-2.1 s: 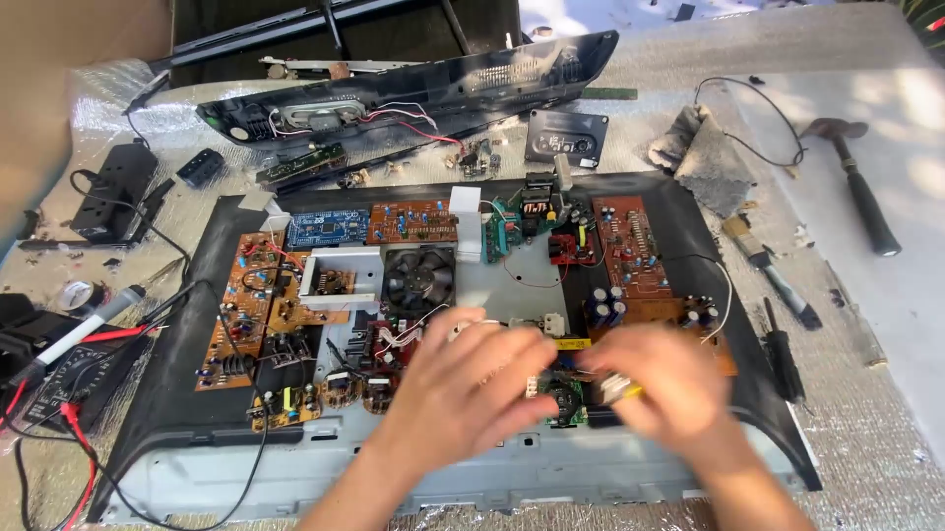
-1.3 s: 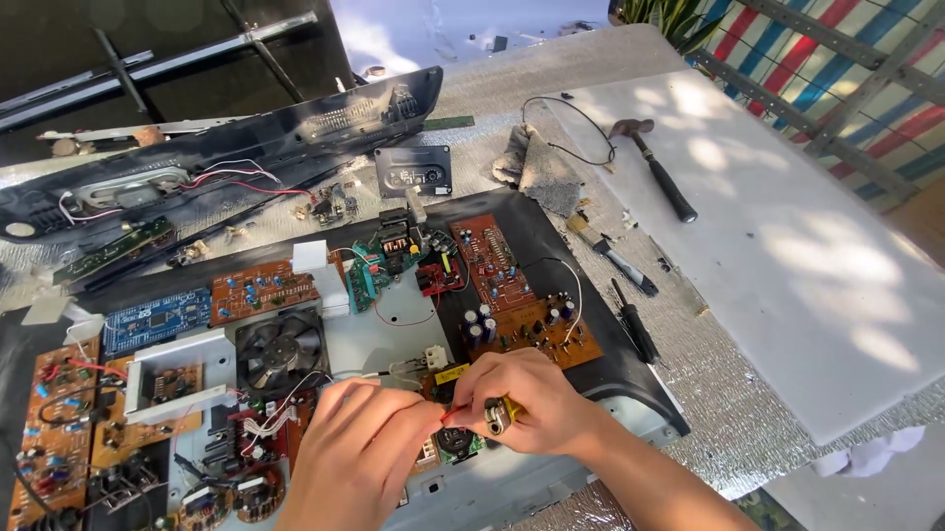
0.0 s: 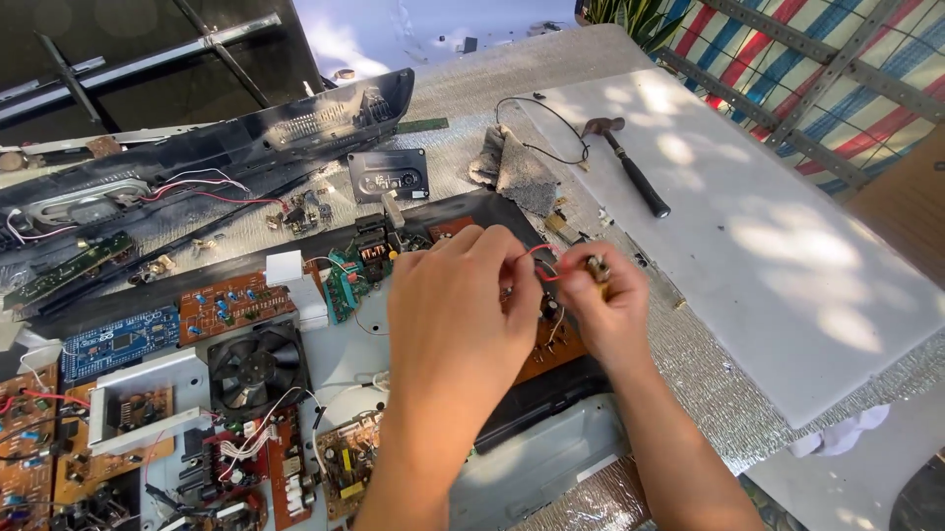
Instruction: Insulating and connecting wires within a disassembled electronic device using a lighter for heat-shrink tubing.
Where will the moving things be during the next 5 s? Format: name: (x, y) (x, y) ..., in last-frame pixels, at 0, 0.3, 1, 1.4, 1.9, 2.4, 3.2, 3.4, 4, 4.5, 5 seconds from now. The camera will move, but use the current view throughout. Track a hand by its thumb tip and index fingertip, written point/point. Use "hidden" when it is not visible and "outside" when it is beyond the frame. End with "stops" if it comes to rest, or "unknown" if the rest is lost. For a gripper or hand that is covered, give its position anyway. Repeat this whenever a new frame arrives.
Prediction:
yellow lighter: (600, 274) (593, 257) (590, 265) (592, 264) (590, 260) (585, 259) (592, 257) (594, 257) (640, 266) (599, 253) (588, 261)
short red wire: (545, 258) (552, 214) (563, 210) (559, 208) (564, 207) (563, 206) (559, 209) (560, 210) (606, 228) (557, 207) (552, 218)
left hand: (521, 262)/(520, 285) (525, 225)/(522, 241) (543, 221)/(541, 228) (541, 221)/(539, 226) (550, 218)/(546, 225) (549, 219)/(544, 225) (543, 222)/(541, 228) (543, 222)/(540, 231) (574, 242)/(576, 250) (518, 222)/(524, 231) (522, 229)/(526, 239)
right hand: (567, 271)/(562, 269) (606, 230)/(592, 241) (607, 224)/(572, 271) (604, 226)/(576, 272) (603, 229)/(579, 274) (592, 235)/(576, 273) (604, 236)/(582, 267) (608, 234)/(583, 266) (594, 242)/(593, 239) (630, 220)/(579, 260) (601, 224)/(562, 246)

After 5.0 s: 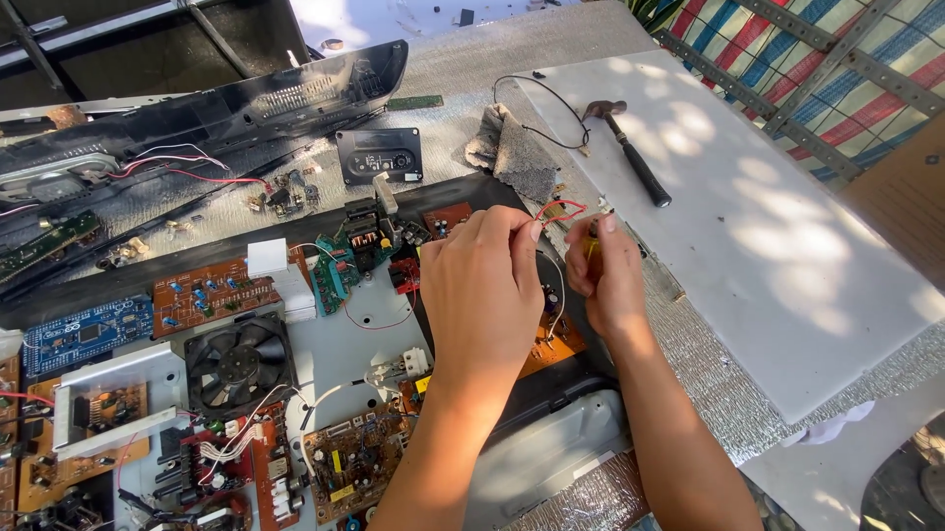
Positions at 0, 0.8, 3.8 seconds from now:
yellow lighter: (595, 254) (621, 248) (603, 271)
short red wire: (561, 208) (571, 242) (562, 250)
left hand: (532, 221)/(534, 231) (543, 244)/(543, 253) unknown
right hand: (611, 216)/(567, 237) (588, 245)/(578, 235) (609, 251)/(607, 246)

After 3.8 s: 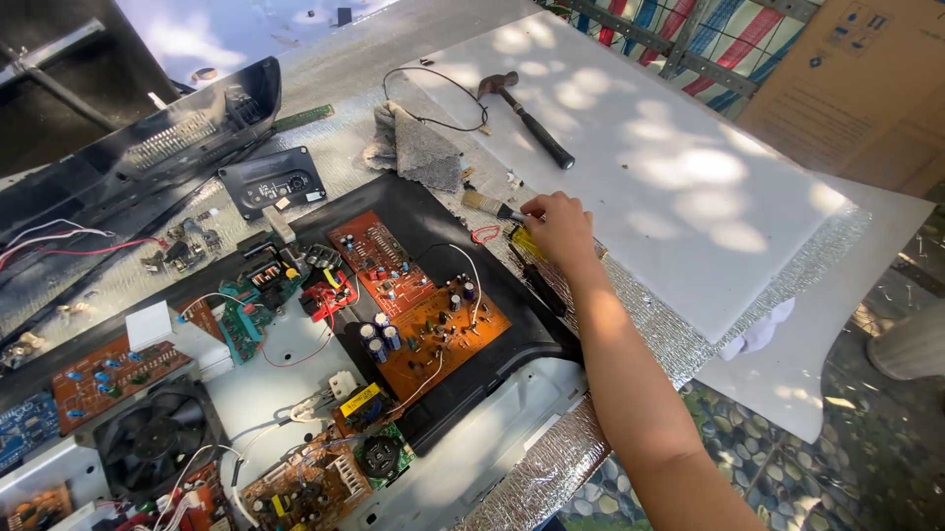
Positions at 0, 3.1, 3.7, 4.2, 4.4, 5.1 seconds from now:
right hand: (529, 217)/(526, 213) (530, 191)/(524, 182) (522, 219)/(528, 214) (545, 201)/(563, 190) (551, 205)/(548, 200) (578, 164)/(572, 166)

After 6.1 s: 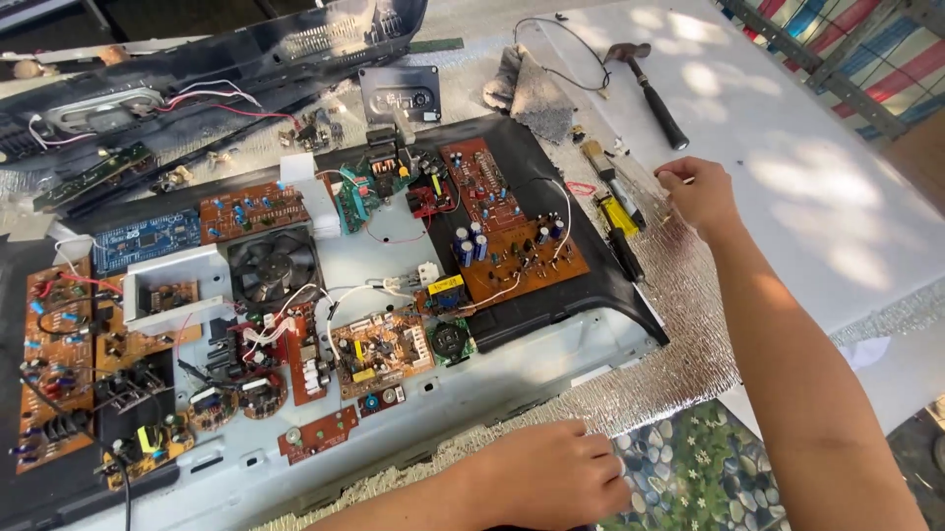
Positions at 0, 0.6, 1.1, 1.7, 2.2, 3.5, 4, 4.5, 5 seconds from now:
small black heat-shrink tubing piece: hidden hidden (377, 175) (338, 179) (340, 177) (330, 186) stops
left hand: (608, 486)/(589, 490) (571, 439)/(565, 436) (378, 259)/(391, 234) (317, 193)/(337, 174) (315, 192)/(334, 177) (310, 193)/(326, 192) (313, 196)/(325, 184) (318, 198)/(328, 183) (310, 194)/(323, 191)
right hand: (663, 174)/(658, 176) (632, 40)/(631, 52) (392, 165)/(376, 168) (350, 175)/(344, 165) (352, 176)/(342, 164) (343, 183)/(321, 176) (341, 182)/(331, 181) (345, 184)/(336, 185) (343, 187)/(339, 185)

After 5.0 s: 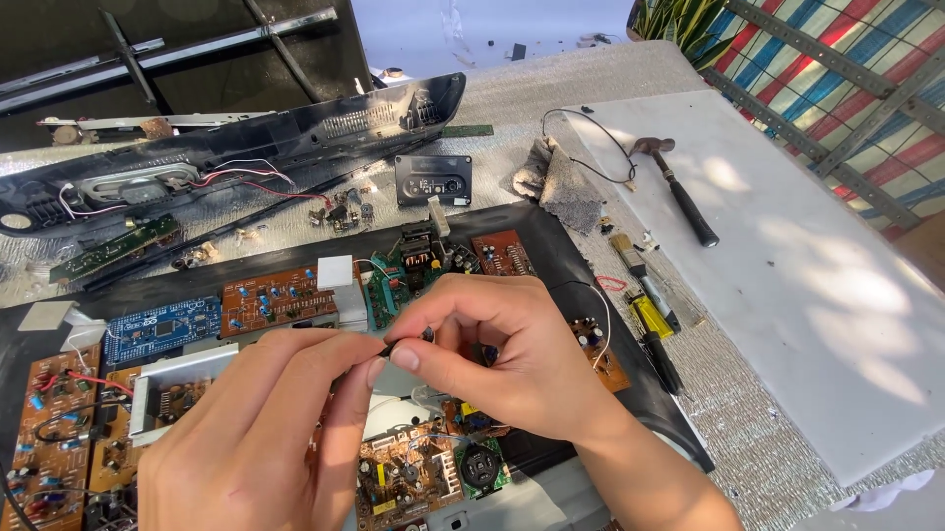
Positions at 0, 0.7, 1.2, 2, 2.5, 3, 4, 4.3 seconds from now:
small black heat-shrink tubing piece: (387, 350) (393, 348) (391, 355) (388, 350) (391, 356) (412, 335) (425, 321) (423, 314)
left hand: (364, 358)/(376, 349) (372, 366)/(383, 354) (366, 361)/(377, 353) (371, 366)/(377, 350) (372, 353)/(363, 382) (367, 351)/(370, 355) (350, 355)/(357, 354) (365, 368)/(367, 375)
right hand: (399, 345)/(395, 343) (403, 343)/(394, 339) (401, 348)/(394, 351) (397, 346)/(394, 348) (399, 356)/(407, 360) (430, 321)/(413, 336) (433, 319)/(391, 315) (431, 318)/(419, 297)

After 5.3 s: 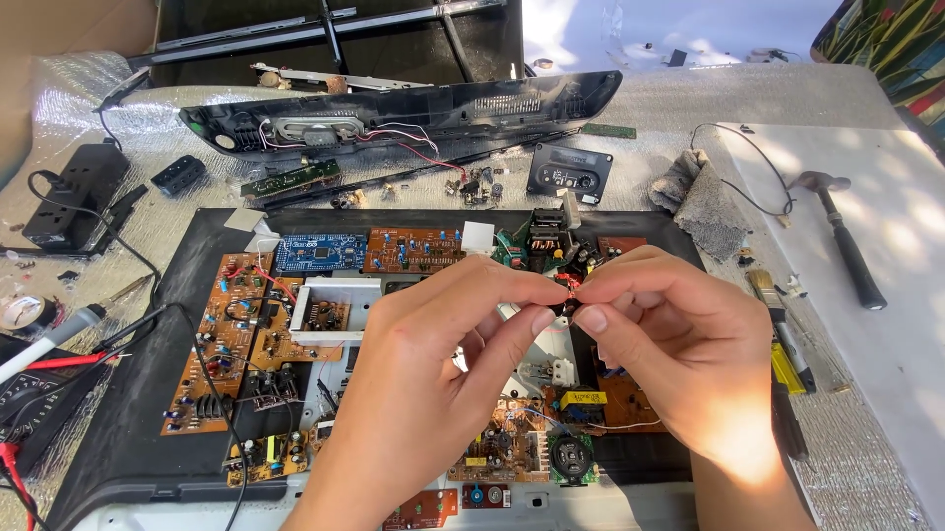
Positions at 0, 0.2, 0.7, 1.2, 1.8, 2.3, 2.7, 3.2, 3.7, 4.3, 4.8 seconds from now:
small black heat-shrink tubing piece: (570, 307) (570, 306) (563, 305) (552, 313) (773, 318) (855, 394) (840, 401) stops
left hand: (541, 314)/(564, 300) (542, 313)/(566, 300) (547, 314)/(566, 292) (546, 320)/(546, 317) (573, 387)/(601, 346) (579, 372)/(585, 371) (577, 374)/(580, 361) (574, 367)/(578, 364) (504, 377)/(517, 351) (528, 404)/(552, 342) (525, 408)/(545, 340)
right hand: (587, 314)/(587, 298) (587, 313)/(584, 297) (587, 312)/(591, 302) (561, 325)/(562, 305) (789, 327)/(789, 322) (865, 390)/(856, 401) (887, 411)/(889, 434) (825, 361)/(840, 364) (818, 362)/(831, 370) (808, 339)/(825, 338) (812, 296)/(814, 306)

